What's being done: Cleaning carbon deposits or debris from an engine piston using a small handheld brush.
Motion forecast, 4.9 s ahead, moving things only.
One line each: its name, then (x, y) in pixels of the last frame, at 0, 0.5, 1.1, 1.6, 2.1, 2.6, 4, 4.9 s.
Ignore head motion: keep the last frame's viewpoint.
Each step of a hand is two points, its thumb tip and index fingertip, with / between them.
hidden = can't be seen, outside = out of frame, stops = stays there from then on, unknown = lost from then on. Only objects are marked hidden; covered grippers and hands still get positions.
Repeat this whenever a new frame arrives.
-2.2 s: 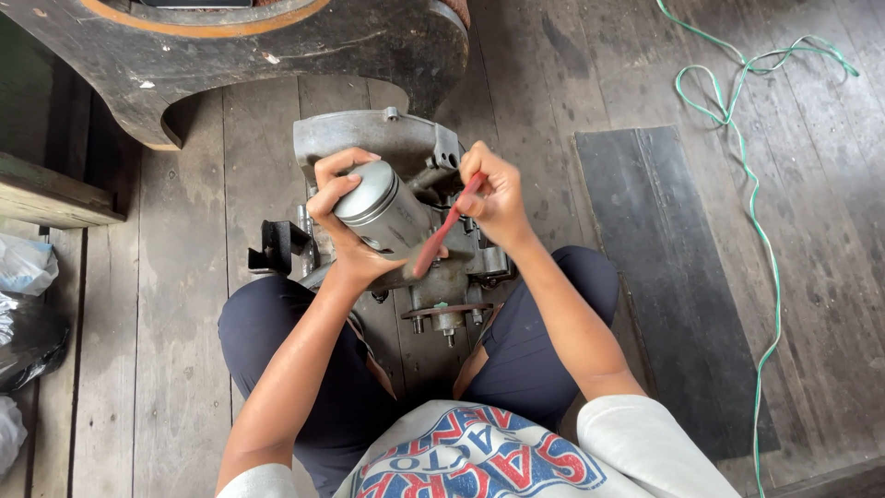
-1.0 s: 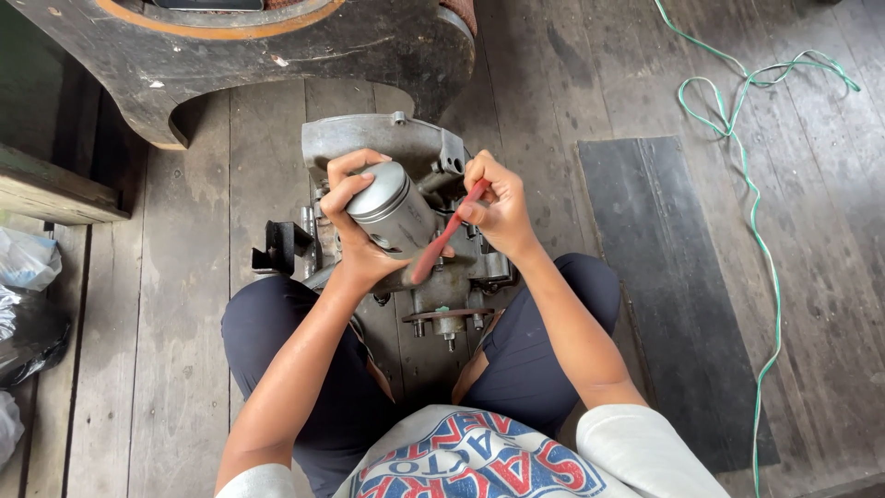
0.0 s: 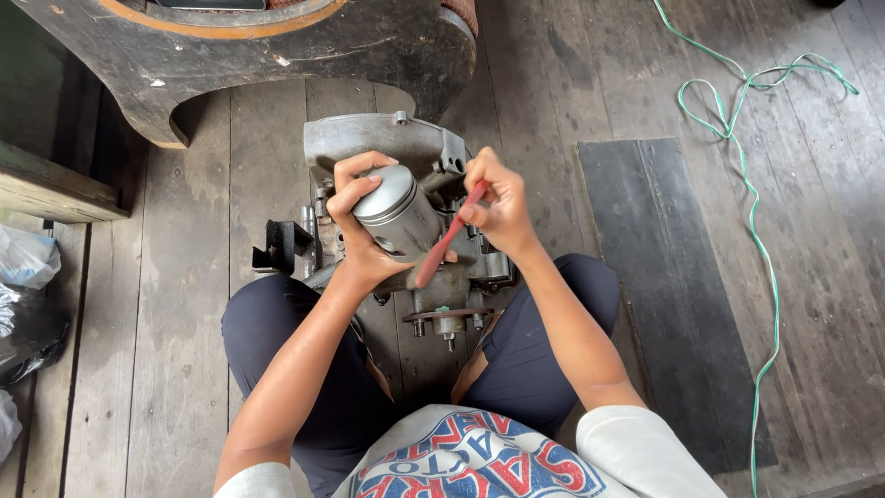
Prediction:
silver metal piston: (397, 213) (398, 218) (404, 227) (411, 236) (411, 234) (412, 237) (406, 235) (407, 241)
red-handled wire brush: (452, 232) (472, 204) (455, 246) (471, 220) (477, 203) (474, 206) (472, 181) (451, 236)
left hand: (454, 250)/(382, 189) (459, 253)/(385, 189) (454, 272)/(392, 194) (459, 285)/(402, 199) (457, 276)/(403, 197) (457, 278)/(406, 200) stops
right hand: (454, 210)/(471, 200) (482, 185)/(500, 181) (461, 233)/(475, 205) (477, 207)/(491, 176) (488, 186)/(501, 166) (480, 181)/(502, 158) (498, 151)/(509, 144) (460, 200)/(472, 190)

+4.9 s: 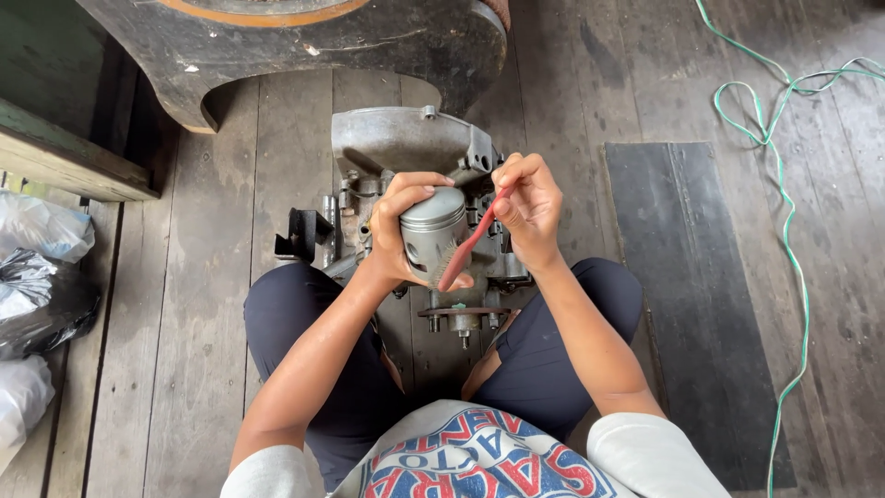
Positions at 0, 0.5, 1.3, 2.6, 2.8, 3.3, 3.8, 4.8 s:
red-handled wire brush: (478, 232) (495, 208) (500, 193) (505, 189) (483, 224) (499, 196) (477, 234) (480, 233)
right hand: (491, 196)/(503, 187) (515, 179)/(518, 164) (530, 163)/(534, 156) (536, 157)/(542, 155) (501, 187)/(508, 181) (529, 163)/(533, 157) (493, 197)/(501, 186) (500, 197)/(504, 186)

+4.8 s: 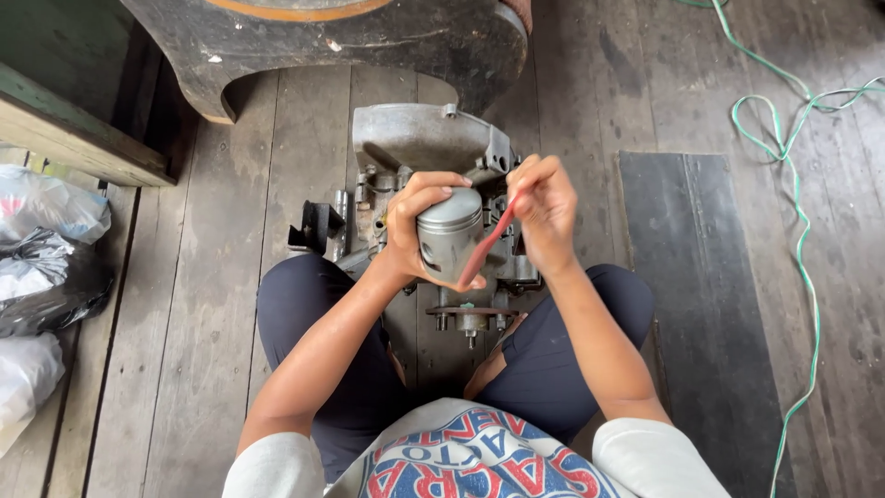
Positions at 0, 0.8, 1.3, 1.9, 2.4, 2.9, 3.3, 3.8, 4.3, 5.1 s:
red-handled wire brush: (495, 234) (520, 192) (496, 223) (516, 190) (498, 224) (512, 200) (504, 214) (507, 203) (510, 195) (508, 216)
right hand: (518, 199)/(522, 188) (546, 158)/(551, 155) (514, 182)/(513, 180) (539, 157)/(541, 155) (520, 185)/(523, 177) (534, 166)/(540, 162) (527, 178)/(533, 169) (534, 175)/(537, 165) (537, 169)/(542, 159) (536, 188)/(547, 174)

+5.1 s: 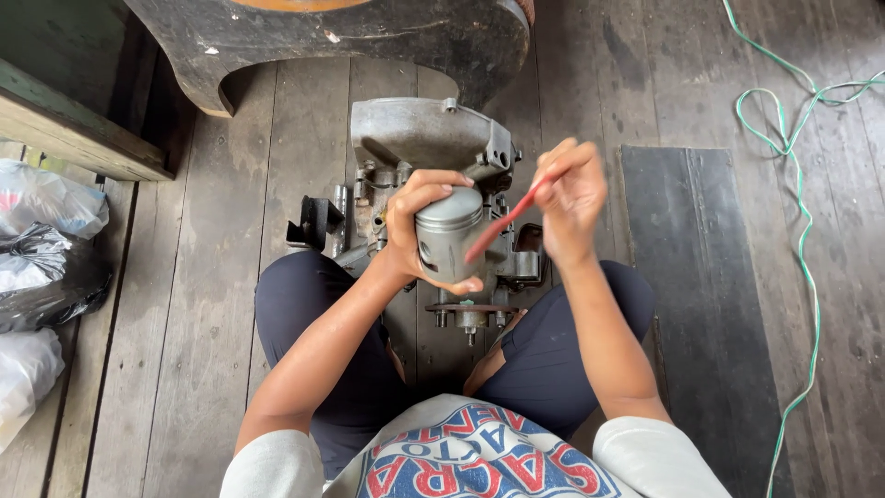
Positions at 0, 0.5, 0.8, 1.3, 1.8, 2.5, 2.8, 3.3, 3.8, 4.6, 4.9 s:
silver metal piston: (449, 235) (456, 243) (460, 244) (454, 243) (454, 241) (463, 244) (465, 239) (482, 223) (479, 222) (525, 163) (519, 166)
red-handled wire brush: (512, 216) (490, 252) (513, 229) (500, 243) (514, 219) (505, 242) (497, 274) (522, 283) (521, 281) (547, 233) (544, 242)
left hand: (486, 285)/(449, 192) (492, 290)/(462, 201) (488, 296)/(460, 201) (486, 299)/(456, 201) (486, 290)/(452, 197) (493, 292)/(467, 203) (501, 288)/(473, 198) (486, 294)/(469, 193) unknown
right hand: (540, 188)/(552, 173) (511, 214)/(515, 203) (543, 185)/(545, 183) (522, 198)/(525, 197) (542, 184)/(537, 182) (503, 193)/(504, 194) (516, 232)/(468, 186) (500, 238)/(475, 225) (504, 239)/(461, 210) (554, 177)/(500, 146) (550, 182)/(498, 153)

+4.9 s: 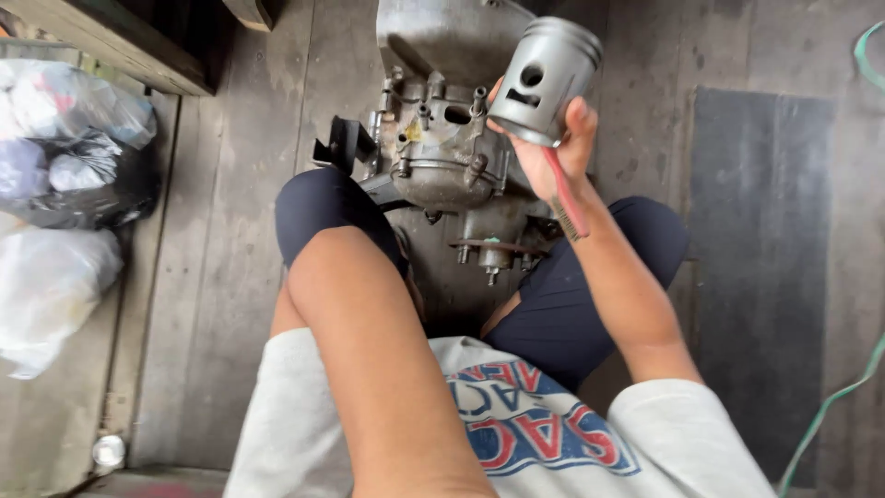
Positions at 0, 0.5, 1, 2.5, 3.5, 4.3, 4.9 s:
silver metal piston: (545, 80) (508, 123) (497, 137) (469, 156) (483, 184) (477, 183) (470, 187)
red-handled wire brush: (560, 180) (535, 209) (520, 221) (562, 119) (536, 200) (561, 153) (516, 202)
left hand: (443, 319)/(407, 282) (470, 289)/(437, 251) (499, 158)/(512, 63) (515, 202)/(464, 101) (516, 231)/(492, 133) (513, 234)/(485, 129) (500, 241)/(479, 133)
right hand: (579, 103)/(523, 62) (519, 165)/(493, 97) (495, 153)/(498, 162) (562, 119)/(565, 124) (546, 181)/(541, 175) (566, 138)/(562, 147) (521, 183)/(526, 174)

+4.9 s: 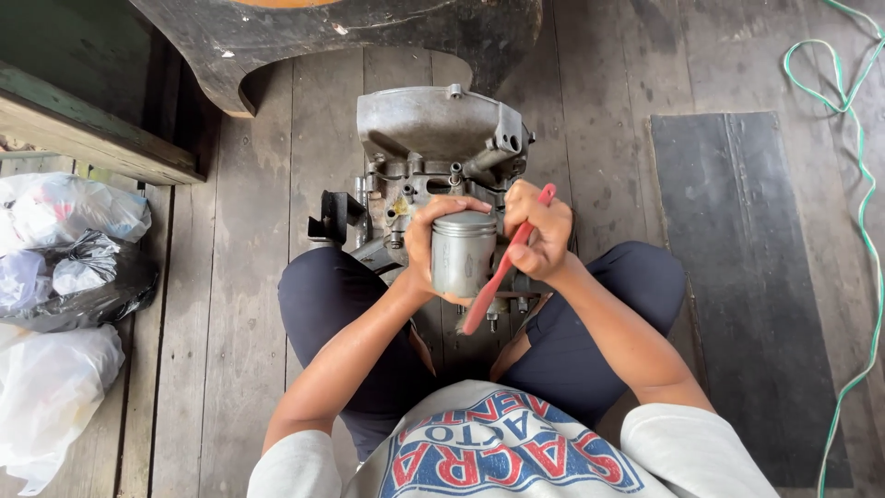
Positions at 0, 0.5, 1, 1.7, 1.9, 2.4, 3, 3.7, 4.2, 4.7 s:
red-handled wire brush: (507, 260) (526, 220) (532, 230) (533, 223) (522, 240) (544, 207) (526, 235) (513, 260) (531, 217) (539, 209)
right hand: (508, 245)/(511, 232) (532, 201)/(531, 210) (535, 212)/(538, 213) (540, 205)/(541, 209) (525, 222)/(529, 221) (551, 201)/(542, 199) (533, 219)/(538, 218) (521, 238)/(522, 232) (536, 201)/(536, 207) (543, 194)/(545, 200)

